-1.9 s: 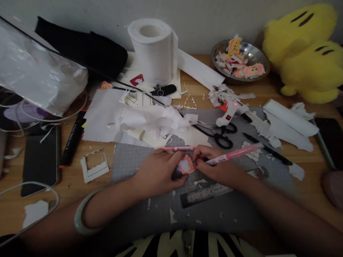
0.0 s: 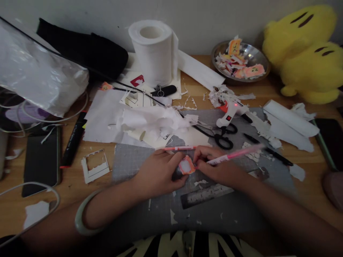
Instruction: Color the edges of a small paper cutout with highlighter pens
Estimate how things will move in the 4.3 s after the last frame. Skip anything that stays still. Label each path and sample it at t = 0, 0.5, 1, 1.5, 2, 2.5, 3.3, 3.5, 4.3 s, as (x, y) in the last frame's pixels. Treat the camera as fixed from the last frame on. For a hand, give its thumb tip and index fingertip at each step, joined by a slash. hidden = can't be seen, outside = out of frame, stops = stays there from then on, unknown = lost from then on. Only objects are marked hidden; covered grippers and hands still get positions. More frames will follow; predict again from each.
pink highlighter pen: (230, 156) (234, 146) (223, 180) (220, 179) (259, 162) (232, 155) (232, 154) (232, 154) (232, 157)
right hand: (197, 163)/(196, 165) (204, 158)/(203, 160) (197, 167)/(198, 166) (197, 164)/(199, 162) (232, 132)/(231, 136) (196, 157)/(209, 160) (197, 157)/(209, 159) (199, 158)/(209, 159) (196, 159)/(207, 161)

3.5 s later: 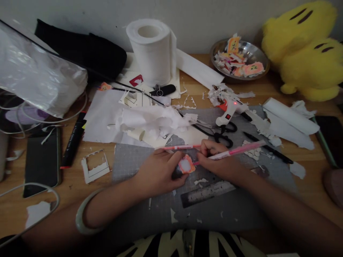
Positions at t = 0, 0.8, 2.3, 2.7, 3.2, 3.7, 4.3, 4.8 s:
pink highlighter pen: (232, 152) (232, 155) (232, 156) (234, 157) (229, 182) (224, 169) (222, 173) (223, 170)
left hand: (185, 173)/(183, 160) (185, 174)/(186, 160) (185, 173)/(187, 160) (188, 185)/(186, 156) (185, 176)/(184, 161) stops
right hand: (198, 157)/(209, 158) (195, 158)/(207, 159) (196, 156)/(206, 158) (195, 155)/(201, 159) (192, 173)/(196, 172) (189, 168)/(192, 168) (189, 169)/(190, 170) (187, 170)/(190, 171)

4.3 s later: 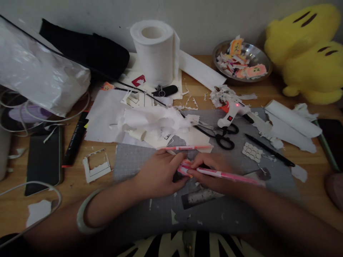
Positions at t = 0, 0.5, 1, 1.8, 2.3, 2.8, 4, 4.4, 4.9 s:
pink highlighter pen: (224, 175) (224, 172) (224, 172) (224, 169) (223, 169) (223, 168) (221, 164) stops
left hand: (186, 177)/(183, 165) (185, 176)/(186, 164) (185, 177)/(187, 162) (185, 176)/(189, 161) (186, 177)/(189, 159) (186, 175)/(184, 163) (184, 176)/(184, 164) (184, 175)/(185, 164) (184, 175)/(186, 162)

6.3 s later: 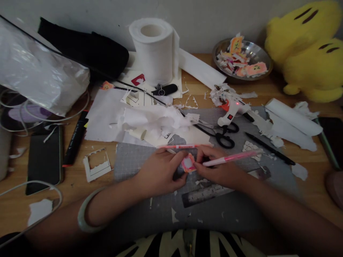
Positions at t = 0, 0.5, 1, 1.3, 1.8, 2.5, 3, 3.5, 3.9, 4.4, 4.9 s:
pink highlighter pen: (225, 159) (230, 152) (230, 152) (230, 152) (229, 151) (228, 148) (224, 149) (232, 151) (231, 151) stops
right hand: (194, 164)/(202, 168) (196, 160)/(205, 164) (195, 162)/(204, 165) (197, 161)/(206, 163) (196, 159)/(205, 162) (196, 155)/(200, 160) (195, 157)/(199, 164) (196, 152)/(197, 157) (196, 153)/(197, 159) (195, 154)/(199, 162) (195, 156)/(199, 164)

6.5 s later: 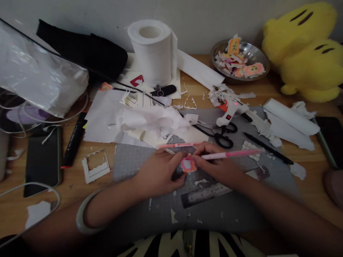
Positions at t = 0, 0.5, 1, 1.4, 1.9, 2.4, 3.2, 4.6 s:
pink highlighter pen: (225, 155) (225, 156) (224, 154) (221, 158) (221, 160) (220, 161) (230, 150) (232, 183)
left hand: (183, 173)/(186, 160) (183, 174)/(185, 160) (183, 174)/(186, 160) (183, 174)/(184, 162) (183, 174)/(184, 162) (184, 174)/(184, 163) (183, 174)/(186, 159) (179, 179)/(185, 151)
right hand: (193, 157)/(196, 160) (193, 157)/(195, 160) (192, 158)/(194, 160) (190, 164)/(191, 165) (190, 166)/(192, 168) (191, 167)/(194, 169) (195, 157)/(200, 161) (193, 181)/(187, 177)

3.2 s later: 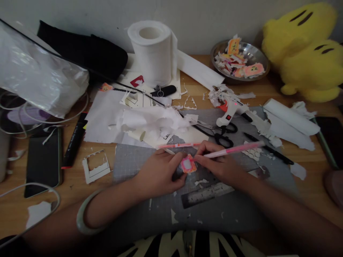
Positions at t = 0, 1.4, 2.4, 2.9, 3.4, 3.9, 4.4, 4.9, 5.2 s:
pink highlighter pen: (229, 151) (232, 184) (205, 185) (194, 182) (173, 132) (180, 121) (192, 143) (184, 137) (184, 137)
orange highlighter pen: (183, 145) (183, 145) (183, 145) (183, 145) (186, 148) (207, 119) (219, 175) (230, 159) (226, 147)
left hand: (184, 175)/(186, 159) (179, 179)/(185, 151) (190, 193)/(186, 183) (185, 185)/(179, 187) (171, 154)/(169, 133) (173, 154)/(181, 147) (183, 168)/(189, 160) (190, 178)/(185, 158) (188, 175)/(184, 155)
right hand: (195, 157)/(200, 162) (193, 181)/(187, 177) (216, 169)/(221, 184) (203, 172)/(208, 183) (196, 153)/(191, 146) (208, 144)/(205, 140) (194, 172)/(191, 171) (204, 162)/(203, 161) (203, 153)/(204, 154)

